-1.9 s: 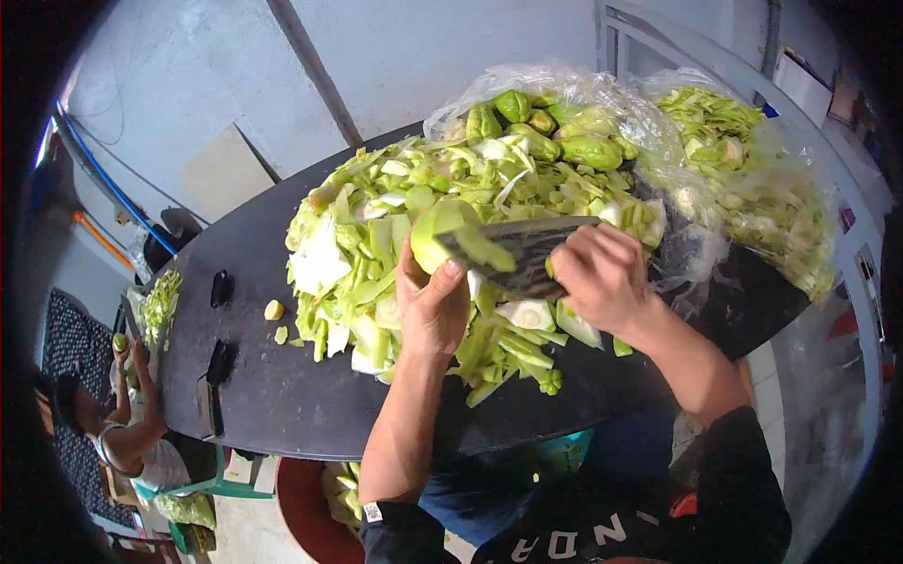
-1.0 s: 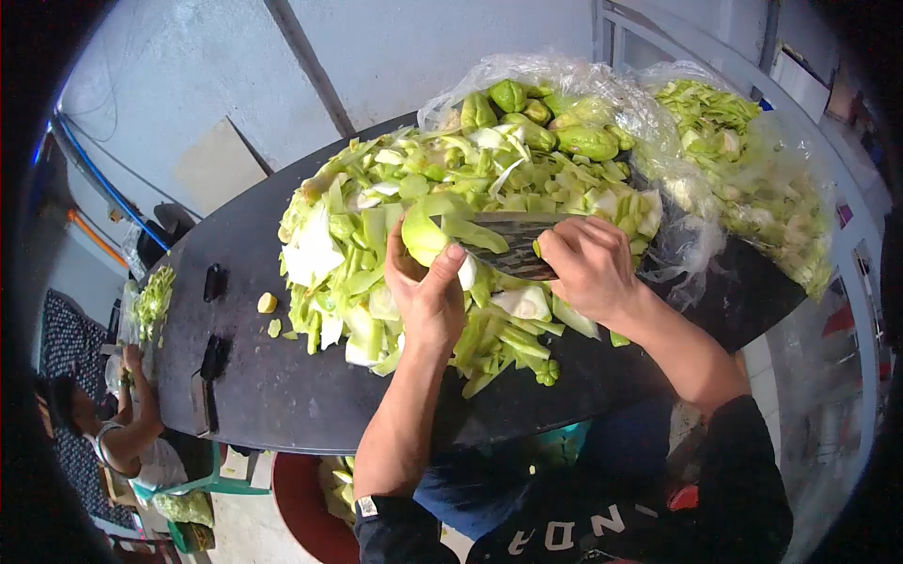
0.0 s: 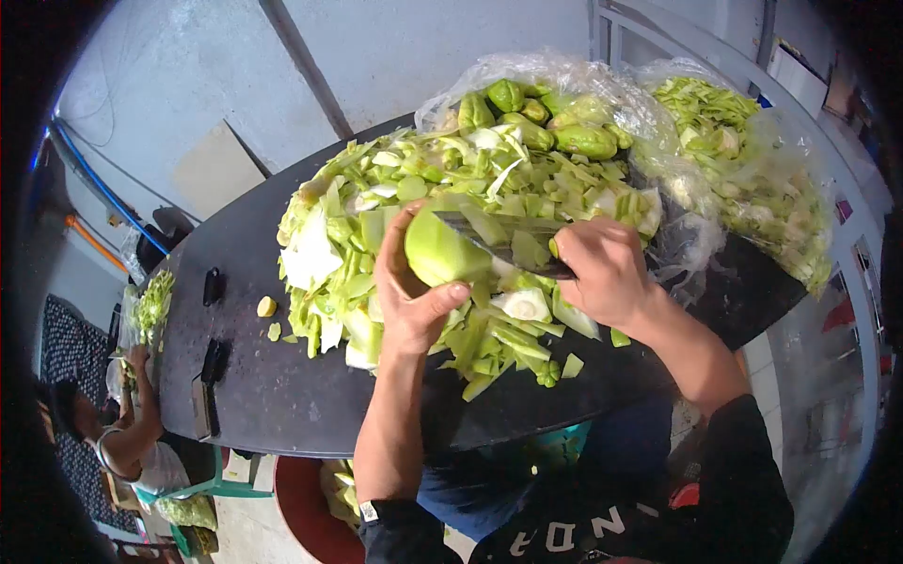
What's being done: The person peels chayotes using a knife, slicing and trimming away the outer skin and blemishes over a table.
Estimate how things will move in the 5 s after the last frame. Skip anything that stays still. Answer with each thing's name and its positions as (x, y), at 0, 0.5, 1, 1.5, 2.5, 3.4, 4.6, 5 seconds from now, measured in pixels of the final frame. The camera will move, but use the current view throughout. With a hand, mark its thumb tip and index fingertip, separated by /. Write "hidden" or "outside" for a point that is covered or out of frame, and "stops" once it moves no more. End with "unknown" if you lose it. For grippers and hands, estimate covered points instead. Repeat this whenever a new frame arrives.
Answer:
wide striped cleaver knife: (516, 244) (532, 211) (500, 262) (512, 240) (526, 212) (510, 235) (495, 237) (512, 219)
pale green peeled chayote: (442, 244) (435, 230) (449, 225) (433, 232) (452, 237) (441, 227) (441, 235) (449, 226)
left hand: (468, 287)/(425, 200) (447, 269)/(429, 199) (470, 248)/(431, 206) (458, 273)/(413, 198) (466, 279)/(438, 196) (467, 264)/(419, 204) (457, 245)/(445, 214) (457, 258)/(441, 204)
right hand: (564, 257)/(562, 245) (565, 231)/(568, 211) (543, 267)/(554, 273) (562, 250)/(555, 241) (565, 226)/(563, 211) (552, 250)/(549, 243) (535, 252)/(537, 247) (557, 247)/(551, 229)

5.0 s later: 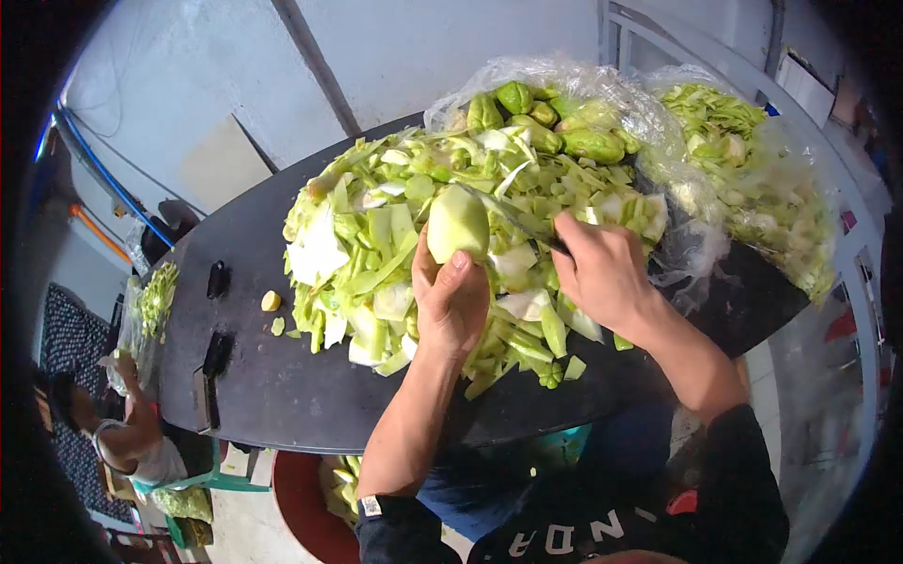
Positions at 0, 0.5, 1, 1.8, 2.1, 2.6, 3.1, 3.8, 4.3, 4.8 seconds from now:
wide striped cleaver knife: (519, 220) (527, 224) (505, 272) (504, 269) (504, 234) (517, 240) (533, 208) (519, 245) (508, 264) (512, 240)
pale green peeled chayote: (457, 226) (462, 228) (454, 226) (450, 228) (440, 234) (450, 240) (456, 239) (444, 231) (453, 223) (435, 235)
left hand: (465, 257)/(449, 204) (463, 263)/(456, 207) (465, 257)/(440, 218) (458, 253)/(431, 222) (463, 256)/(420, 212) (480, 275)/(425, 199) (477, 291)/(439, 193) (468, 271)/(432, 203) (476, 247)/(426, 211) (463, 269)/(413, 198)
right hand: (564, 250)/(558, 231) (563, 247)/(566, 234) (543, 277)/(553, 279) (544, 277)/(552, 278) (547, 256)/(549, 250) (553, 257)/(552, 248) (564, 239)/(563, 218) (558, 261)/(560, 254) (550, 268)/(556, 271) (562, 261)/(559, 259)

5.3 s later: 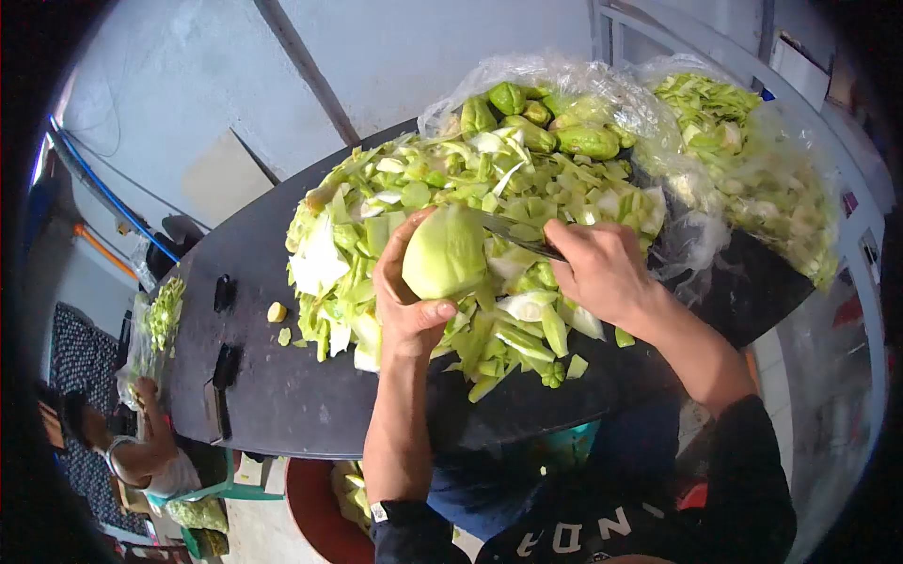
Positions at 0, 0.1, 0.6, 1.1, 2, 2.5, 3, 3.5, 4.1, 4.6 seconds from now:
wide striped cleaver knife: (519, 235) (517, 237) (518, 213) (500, 265) (525, 226) (501, 256) (502, 256) (508, 241) (516, 210) (505, 253)
pale green peeled chayote: (444, 252) (430, 246) (433, 241) (452, 225) (446, 249) (444, 226) (443, 224) (445, 236) (435, 234) (450, 220)
left hand: (456, 305)/(430, 208) (441, 296)/(417, 206) (452, 284)/(420, 205) (465, 259)/(434, 215) (458, 295)/(430, 203) (457, 261)/(436, 208) (459, 264)/(433, 203) (474, 274)/(432, 197) (436, 263)/(430, 206) (455, 261)/(453, 219)
right hand: (560, 250)/(554, 241) (559, 254)/(555, 246) (557, 248)/(564, 232) (544, 272)/(552, 274) (555, 245)/(558, 226) (545, 265)/(547, 264) (542, 261)/(547, 260) (558, 253)/(553, 249) (560, 238)/(556, 219) (548, 259)/(552, 259)

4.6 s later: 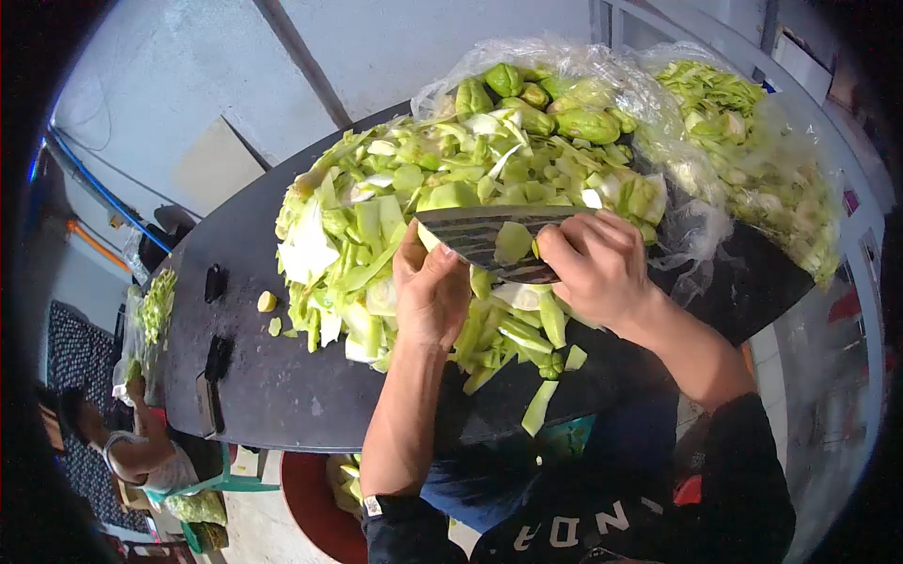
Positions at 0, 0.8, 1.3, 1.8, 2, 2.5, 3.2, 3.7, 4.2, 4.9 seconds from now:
wide striped cleaver knife: (502, 240) (503, 235) (520, 198) (525, 198) (507, 240) (493, 264) (510, 223) (526, 186) (492, 268) (504, 264)
pale green peeled chayote: (444, 204) (442, 223) (469, 230) (459, 229) (446, 216) (446, 218) (441, 231) (443, 218) (418, 242) (446, 253)
left hand: (450, 249)/(447, 204) (474, 252)/(425, 188) (494, 277)/(441, 193) (476, 275)/(442, 183) (455, 262)/(432, 198) (448, 236)/(424, 204) (481, 266)/(420, 190) (472, 264)/(431, 183) (357, 234)/(398, 214) (392, 229)/(423, 216)
right hand: (548, 246)/(553, 247) (551, 241)/(550, 235) (560, 221)/(556, 208) (565, 226)/(566, 208) (552, 251)/(554, 245) (542, 267)/(550, 268) (558, 232)/(559, 231) (569, 212)/(567, 199) (538, 288)/(545, 269) (514, 274)/(538, 273)

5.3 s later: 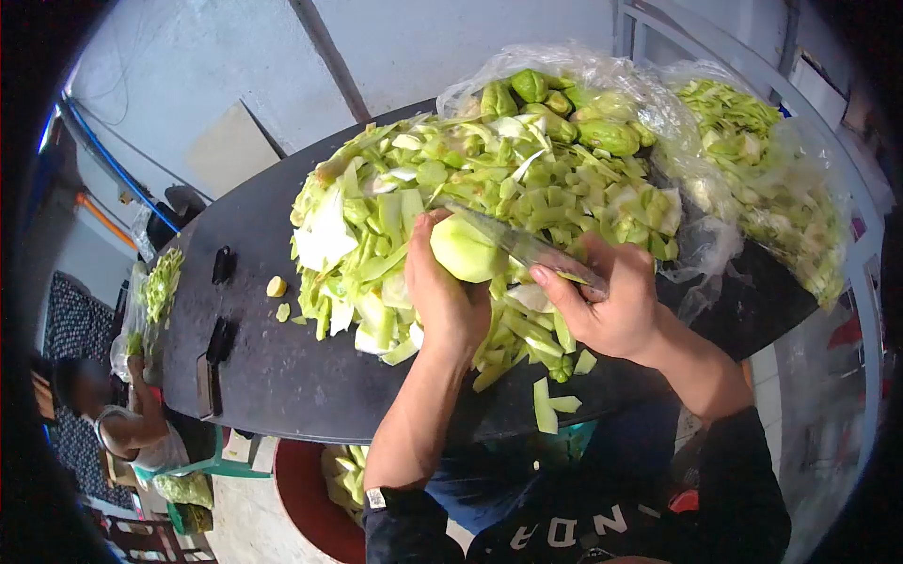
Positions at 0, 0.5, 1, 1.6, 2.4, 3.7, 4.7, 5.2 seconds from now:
wide striped cleaver knife: (531, 251) (529, 255) (541, 244) (531, 263) (538, 225) (528, 218) (517, 228) (593, 165)
pale green peeled chayote: (467, 248) (463, 251) (468, 252) (465, 261) (494, 262) (483, 273) (479, 234) (488, 236)
peeled chayote half: hidden hidden hidden hidden hidden (507, 264) (541, 196) (567, 221)
left hand: (412, 219)/(446, 211) (407, 221)/(442, 215) (425, 226)/(459, 222) (408, 229)/(443, 220) (451, 225)/(479, 218) (442, 219)/(497, 202) (444, 215)/(471, 202) (492, 225)/(485, 208)
right hand: (539, 268)/(562, 269) (537, 275)/(561, 278) (541, 273)/(568, 279) (532, 286)/(557, 285) (527, 287)/(535, 237) (518, 304)/(522, 256) (519, 240)/(531, 217) (579, 154)/(594, 117)

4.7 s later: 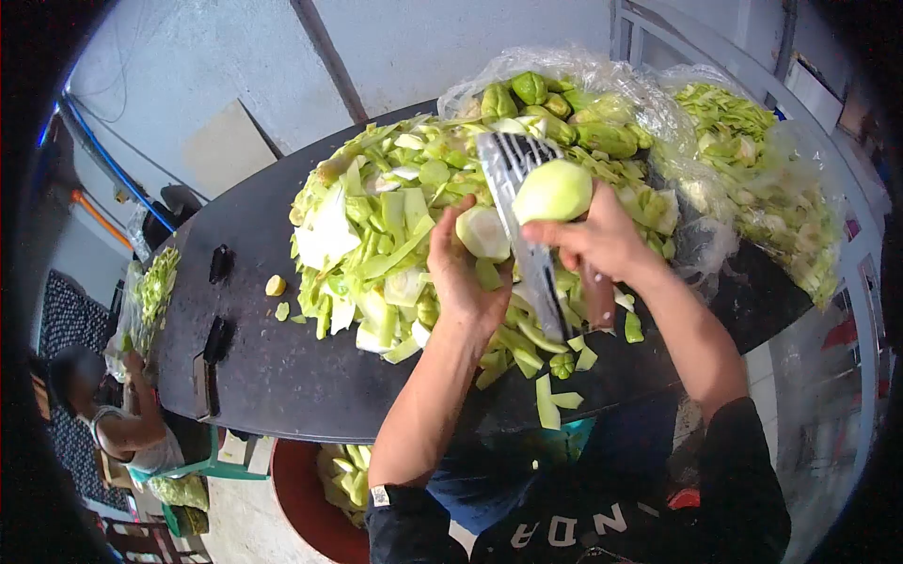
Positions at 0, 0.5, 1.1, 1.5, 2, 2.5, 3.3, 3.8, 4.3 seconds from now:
wide striped cleaver knife: (522, 226) (594, 166) (576, 215) (542, 236) (546, 257) (551, 247) (531, 214) (436, 293) (432, 278)
pale green peeled chayote: (483, 233) (491, 234) (499, 203) (470, 230) (462, 240) (504, 257) (436, 245) (386, 255) (405, 249)
peeled chayote half: (553, 192) (577, 216) stops
left hand: (449, 213)/(475, 201) (496, 223)/(488, 207) (464, 188)/(484, 180) (414, 213)/(462, 190) (416, 212)/(456, 195) (453, 221)/(485, 207) (379, 222)/(426, 207) (321, 265)/(355, 224) (339, 258)/(380, 226)
right hand: (525, 237)/(535, 216) (580, 155)/(595, 119) (580, 223)/(582, 206) (548, 251)/(552, 238) (556, 263)/(560, 256) (556, 259)/(559, 253) (542, 221)/(552, 216) (488, 315)/(480, 305) (476, 306)/(475, 296)

